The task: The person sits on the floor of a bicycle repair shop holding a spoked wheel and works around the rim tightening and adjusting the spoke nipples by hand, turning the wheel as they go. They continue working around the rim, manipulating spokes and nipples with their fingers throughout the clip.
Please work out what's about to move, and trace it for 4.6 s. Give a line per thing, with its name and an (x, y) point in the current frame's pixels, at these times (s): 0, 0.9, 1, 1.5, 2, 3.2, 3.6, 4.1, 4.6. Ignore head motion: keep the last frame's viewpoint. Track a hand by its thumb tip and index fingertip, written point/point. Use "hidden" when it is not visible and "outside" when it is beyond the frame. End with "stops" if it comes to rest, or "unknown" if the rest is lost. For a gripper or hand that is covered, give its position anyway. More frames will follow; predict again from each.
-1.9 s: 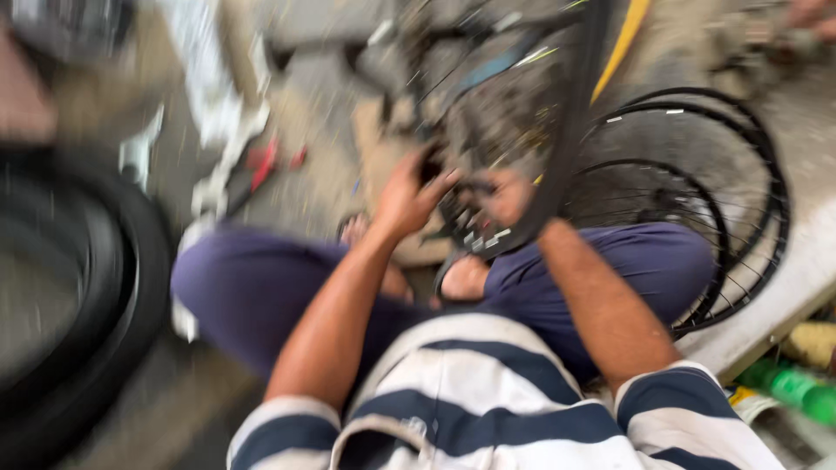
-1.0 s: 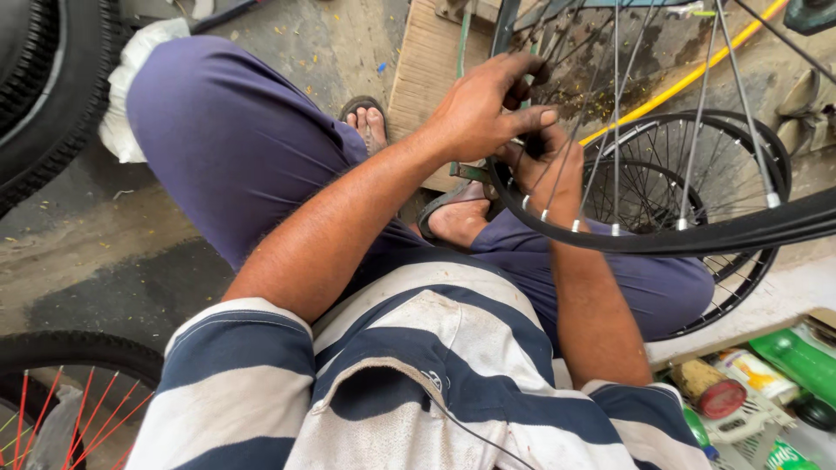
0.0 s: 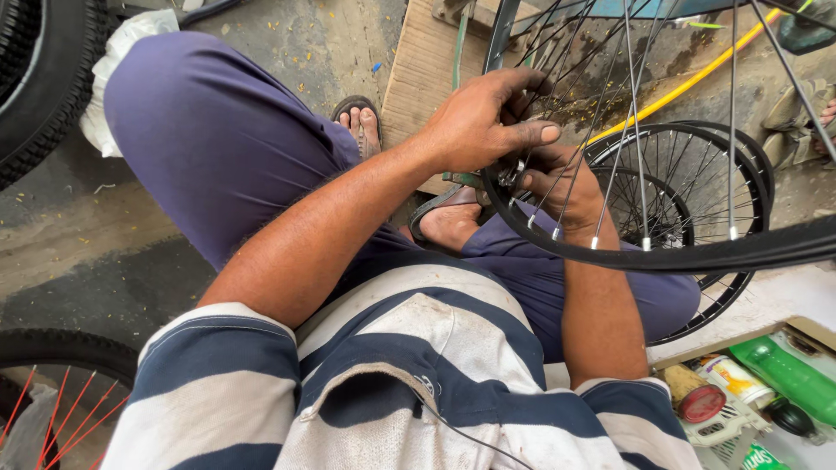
black spoked bicycle wheel: (653, 111) (658, 85) (654, 82) (645, 108) (650, 95) (661, 86) (655, 87) (658, 88) (658, 46)
small round metal spoke wrench: (516, 164) (515, 151) (515, 150) (513, 159) (512, 151) (504, 147) (545, 140) (505, 135) (495, 149)
left hand: (549, 137)/(543, 85) (542, 123)/(534, 72) (544, 124)/(535, 70) (550, 133)/(540, 78) (547, 123)/(537, 70) (541, 120)/(532, 63) (531, 81)/(525, 63) (513, 105)/(516, 90) (491, 166)/(497, 139)
right hand: (519, 178)/(509, 151) (515, 155)/(520, 127) (516, 158)/(520, 124) (511, 170)/(509, 148) (509, 171)/(517, 154) (500, 155)/(509, 140) (542, 137)/(550, 114) (503, 128)/(509, 115) (514, 163)/(516, 145)

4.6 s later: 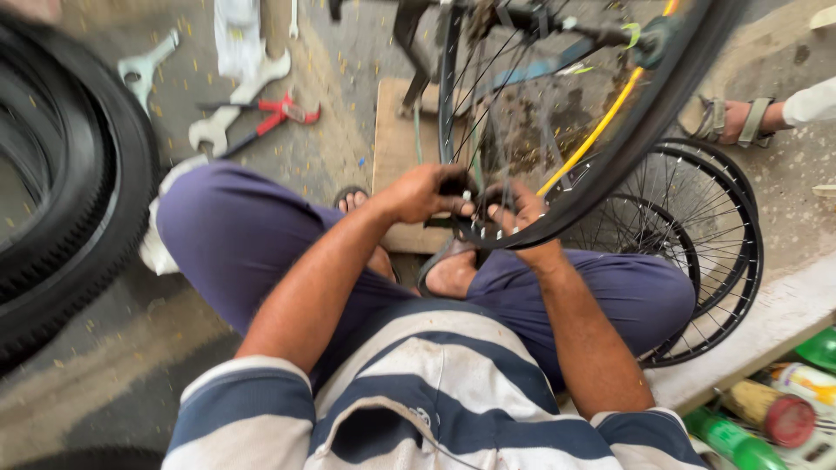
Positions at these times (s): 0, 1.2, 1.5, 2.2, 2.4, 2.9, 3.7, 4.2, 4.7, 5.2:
black spoked bicycle wheel: (568, 91) (525, 149) (524, 153) (563, 122) (565, 119) (572, 125) (577, 87) (569, 107) (576, 87) (565, 77)
small round metal spoke wrench: (470, 200) (505, 185) (491, 192) (488, 187) (478, 187) (480, 195) (483, 210) (496, 210) (511, 210) (507, 205)
left hand: (470, 213)/(470, 192) (453, 248)/(462, 218) (451, 253)/(455, 226) (468, 126)/(461, 120) (478, 154)/(473, 138) (480, 187)/(482, 168) (478, 206)/(499, 191) (483, 184)/(466, 170) (496, 217)/(524, 197) (499, 206)/(482, 177)
right hand: (489, 207)/(487, 192) (508, 201)/(509, 190) (491, 196)/(487, 188) (494, 193)/(490, 169) (484, 194)/(480, 170) (482, 197)/(482, 176) (498, 243)/(506, 229) (476, 226)/(480, 216) (533, 235)/(538, 216) (490, 237)/(496, 226)

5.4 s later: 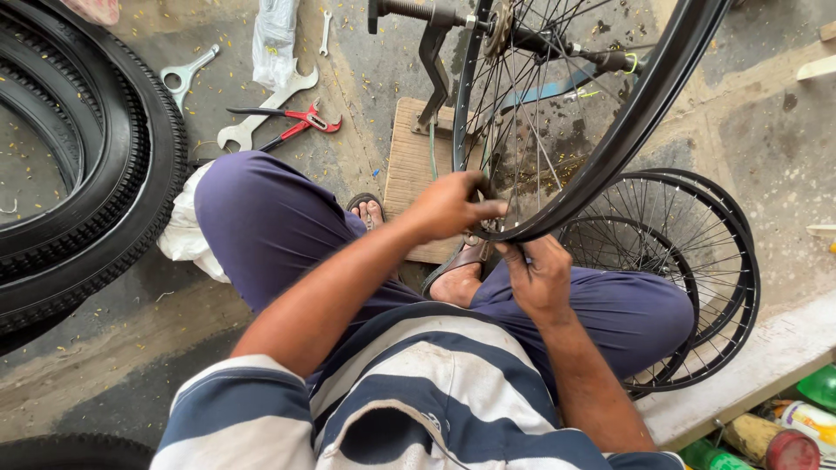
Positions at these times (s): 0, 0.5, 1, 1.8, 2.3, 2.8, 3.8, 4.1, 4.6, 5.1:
black spoked bicycle wheel: (575, 91) (575, 99) (569, 136) (572, 145) (575, 138) (580, 108) (576, 87) (579, 110) (572, 136) (575, 138)
small round metal spoke wrench: (513, 211) (509, 207) (493, 205) (497, 215) (503, 216) (508, 217) (520, 210) (496, 214) (479, 201) (485, 205)
left hand: (505, 218)/(489, 202) (515, 222)/(520, 214) (498, 221)/(498, 195) (491, 223)/(510, 202) (506, 222)/(486, 199) (506, 226)/(518, 212) (507, 212)/(536, 197) (499, 230)/(496, 205) (484, 214)/(483, 190) (506, 216)/(493, 202)
right hand: (498, 240)/(504, 230) (528, 230)/(536, 218) (544, 232)/(553, 220) (516, 248)/(526, 232) (496, 243)/(503, 235) (526, 243)/(533, 229) (556, 224)/(561, 209) (512, 241)/(517, 230) (525, 243)/(532, 232) (520, 244)/(525, 233)

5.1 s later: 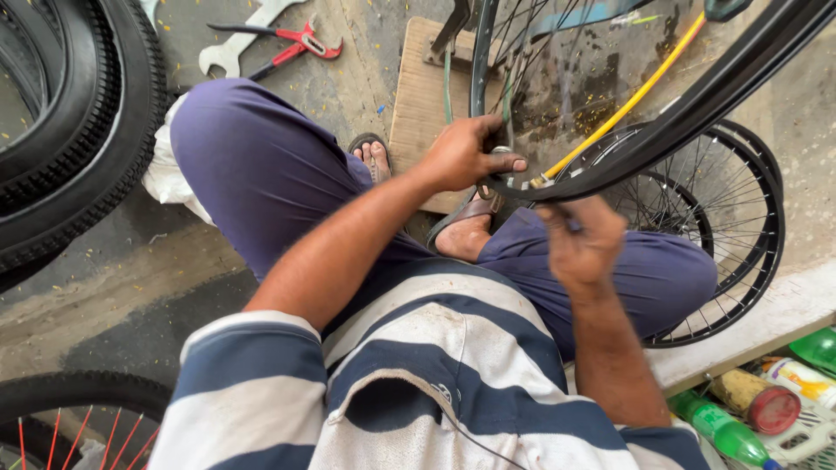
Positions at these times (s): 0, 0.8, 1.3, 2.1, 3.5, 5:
black spoked bicycle wheel: (620, 78) (587, 72) (559, 92) (601, 100) (566, 111) (588, 103)
small round metal spoke wrench: (502, 153) (482, 146) (471, 141) (491, 149) (516, 156) (501, 165)
left hand: (524, 166)/(511, 150) (493, 163)/(475, 139) (471, 122)/(466, 103) (488, 157)/(490, 132) (474, 208)/(481, 179) (499, 218)/(502, 192)
right hand: (540, 202)/(547, 189) (533, 162)/(535, 147) (480, 132)/(477, 118) (507, 153)/(506, 136) (525, 147)/(528, 136) (499, 157)/(497, 159)

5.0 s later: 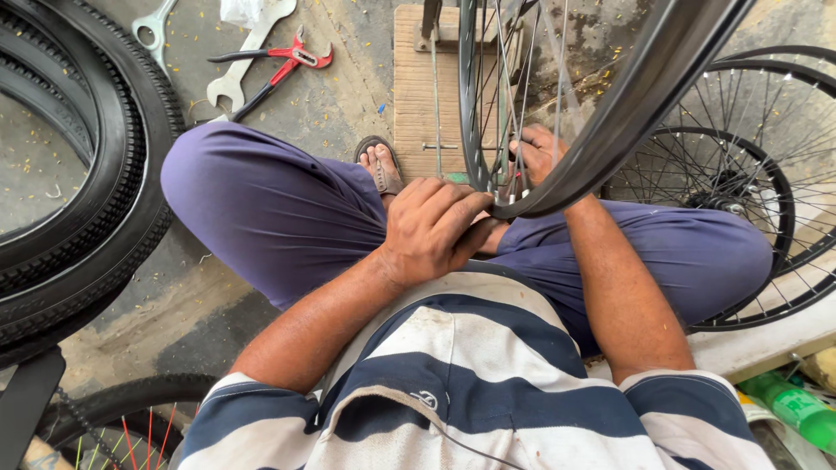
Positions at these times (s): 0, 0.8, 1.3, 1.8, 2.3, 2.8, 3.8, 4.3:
black spoked bicycle wheel: (575, 85) (622, 48) (629, 53) (627, 52) (624, 29) (624, 26) (607, 61) (606, 62)
small round metal spoke wrench: (515, 148) (526, 135) (512, 142) (514, 155) (515, 172) (507, 156) (493, 140) (502, 141)
left hand: (491, 222)/(488, 197) (510, 96)/(496, 64) (511, 116)/(515, 95) (517, 154)/(500, 118) (494, 176)/(521, 148) (510, 174)/(509, 144) (506, 156)/(499, 126) (518, 145)/(495, 127)
right hand: (510, 140)/(511, 141) (531, 143)/(526, 113) (517, 149)/(517, 127) (524, 180)/(537, 158) (517, 207)/(529, 192) (506, 195)/(518, 184) (521, 206)/(532, 190) (515, 203)/(527, 190)

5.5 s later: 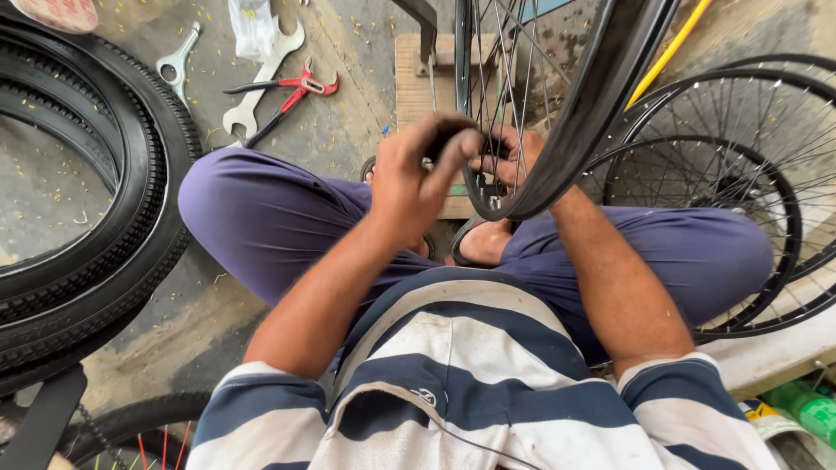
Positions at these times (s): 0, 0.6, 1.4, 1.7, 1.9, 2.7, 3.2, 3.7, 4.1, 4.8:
black spoked bicycle wheel: (549, 85) (558, 98) (590, 70) (607, 70) stops
small round metal spoke wrench: hidden (529, 112) (503, 154) (506, 164) (507, 162) (505, 159) (504, 156) (514, 158) (524, 145) (512, 156)
left hand: (474, 148)/(472, 128) (472, 218)/(471, 191) (499, 111)/(473, 76) (517, 133)/(495, 85) (518, 135)/(503, 88) (518, 133)/(498, 82) (519, 130)/(496, 77) (521, 131)/(498, 80) (521, 129)/(498, 78) (522, 129)/(489, 64)
right hand: (469, 162)/(473, 141) (517, 118)/(533, 85) (511, 160)/(505, 130) (512, 165)/(506, 129) (520, 162)/(505, 138) (490, 141)/(499, 144) (514, 153)/(513, 129) (527, 161)/(516, 141) (507, 146)/(516, 136) (511, 152)/(508, 131)

